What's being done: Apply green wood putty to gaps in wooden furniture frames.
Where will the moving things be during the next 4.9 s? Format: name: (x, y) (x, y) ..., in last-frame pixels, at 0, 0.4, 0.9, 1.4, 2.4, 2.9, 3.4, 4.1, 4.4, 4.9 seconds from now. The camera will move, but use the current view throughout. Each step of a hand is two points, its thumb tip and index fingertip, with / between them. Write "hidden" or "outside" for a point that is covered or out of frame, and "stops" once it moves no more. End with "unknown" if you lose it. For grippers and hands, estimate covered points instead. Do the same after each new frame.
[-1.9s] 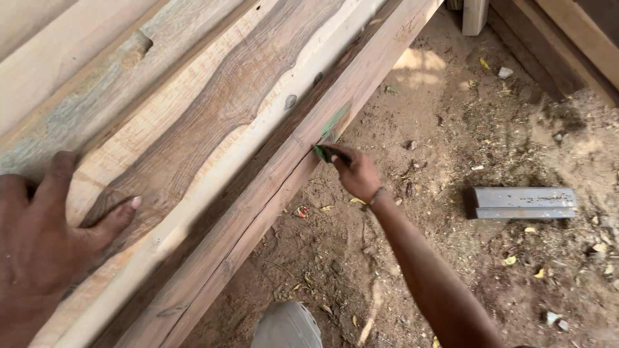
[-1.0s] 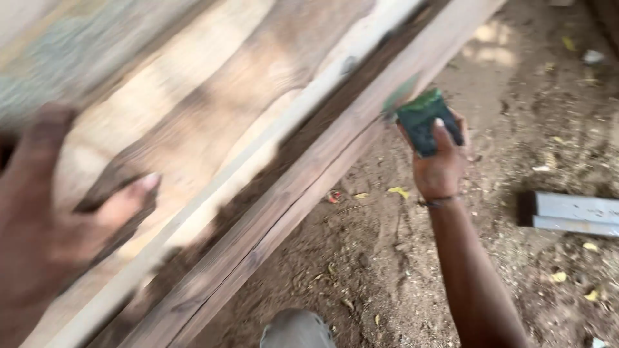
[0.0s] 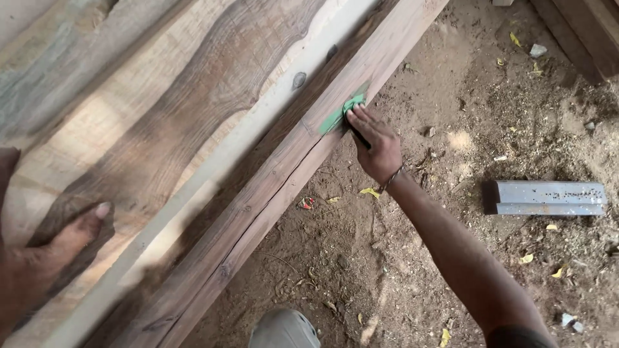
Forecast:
dark flat putty scraper: (358, 129) (356, 117) (318, 177) (319, 179) (293, 204) (319, 160) (279, 221) (306, 190) (299, 206) (283, 213)
left hand: (104, 212)/(33, 167) (100, 202)/(41, 149) (92, 211)/(17, 152) (91, 216)/outside (90, 210)/outside (92, 209)/outside (89, 201)/outside (98, 215)/(11, 182) (98, 209)/(11, 186) unknown
right hand: (356, 122)/(349, 111) (358, 117)/(353, 106) (315, 168)/(311, 159) (312, 172)/(304, 164) (293, 202)/(282, 191) (314, 162)/(303, 151) (272, 214)/(266, 207) (304, 187)/(302, 173) (301, 195)/(308, 184) (281, 213)/(273, 203)

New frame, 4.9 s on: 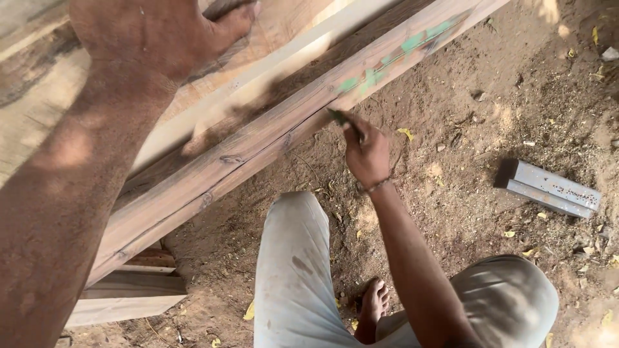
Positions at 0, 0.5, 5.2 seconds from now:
dark flat putty scraper: (347, 124) (354, 130) (338, 112)
right hand: (346, 122)/(340, 112) (355, 120)/(349, 114) (328, 117)/(325, 100)

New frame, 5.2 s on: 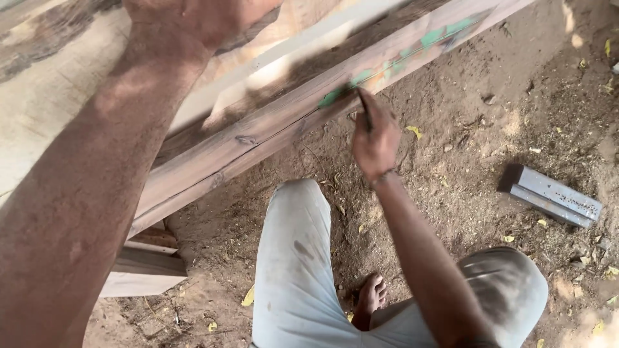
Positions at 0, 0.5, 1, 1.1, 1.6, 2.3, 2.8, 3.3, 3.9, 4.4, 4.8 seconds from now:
dark flat putty scraper: (365, 106) (446, 72) (337, 120) (328, 133) (375, 99) (392, 96) (423, 77) (398, 94) (368, 104) (403, 89) (413, 88)
right hand: (355, 111)/(353, 94) (442, 73)/(443, 57) (348, 122)/(346, 101) (343, 129)/(339, 109) (374, 101)/(377, 83) (393, 99)/(394, 96) (417, 79)/(418, 66) (393, 96)/(391, 85) (377, 102)/(373, 87) (404, 98)/(396, 86) (411, 93)/(401, 82)

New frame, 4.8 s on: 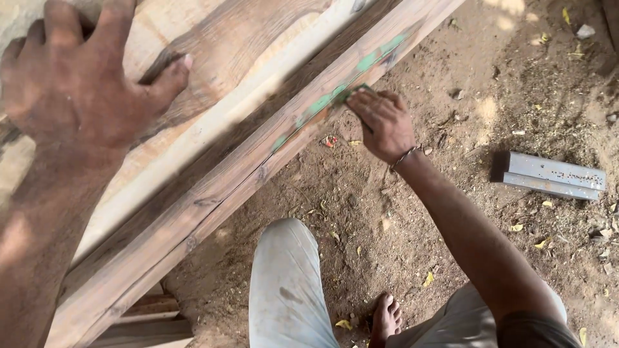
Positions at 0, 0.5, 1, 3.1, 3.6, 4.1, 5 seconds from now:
dark flat putty scraper: (361, 102) (376, 80) (368, 88) hidden hidden hidden (364, 311)
plywood board with green putty: hidden hidden hidden outside outside (527, 102) (319, 344)
left hand: (178, 70)/outside (172, 75)/outside (182, 74)/outside outside outside (383, 104)/(381, 106) (210, 326)/(225, 315)
right hand: (361, 107)/(348, 99) (372, 83)/(373, 71) (365, 94)/(357, 83) (541, 140)/(552, 129) unknown

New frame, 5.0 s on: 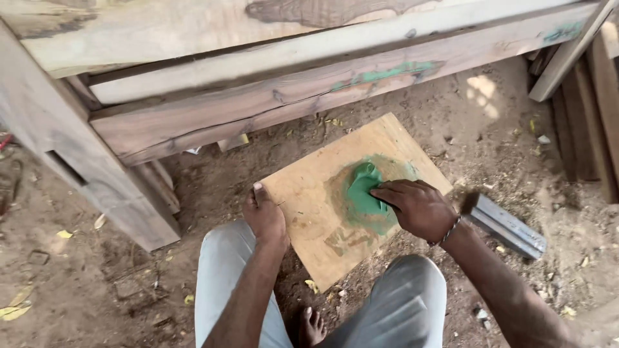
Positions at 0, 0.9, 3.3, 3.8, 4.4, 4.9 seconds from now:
dark flat putty scraper: (387, 195) (346, 105) (148, 176) (152, 173) (177, 154) (199, 156)
plywood board with green putty: (354, 198) (337, 204) stops
left hand: (258, 186)/(268, 186) (286, 222)/(294, 221) unknown
right hand: (387, 203)/(370, 193) (348, 104)/(338, 88) (137, 194)/(145, 163) (139, 191)/(149, 162) (166, 175)/(176, 149) (191, 172)/(199, 147)

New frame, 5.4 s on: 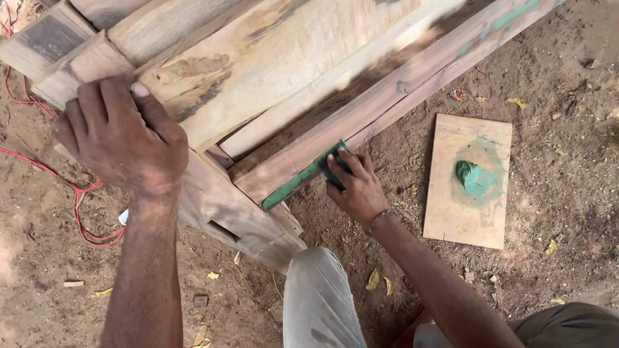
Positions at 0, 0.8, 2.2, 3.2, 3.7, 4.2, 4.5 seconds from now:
dark flat putty scraper: (337, 164) (279, 205) (362, 159) (364, 162) (375, 139) (389, 131) (405, 125)
left hand: (127, 96)/(133, 95) (127, 93)/(129, 85) (130, 101)/(133, 101) (123, 106)/(126, 102) (119, 107)/(125, 103) (116, 109)/(120, 96) (124, 110)/(123, 102)
right hand: (331, 187)/(331, 162) (274, 212)/(280, 191) (357, 177)/(355, 150) (355, 176)/(357, 151) (371, 147)/(376, 132) (382, 152)/(383, 127) (394, 141)/(393, 121)

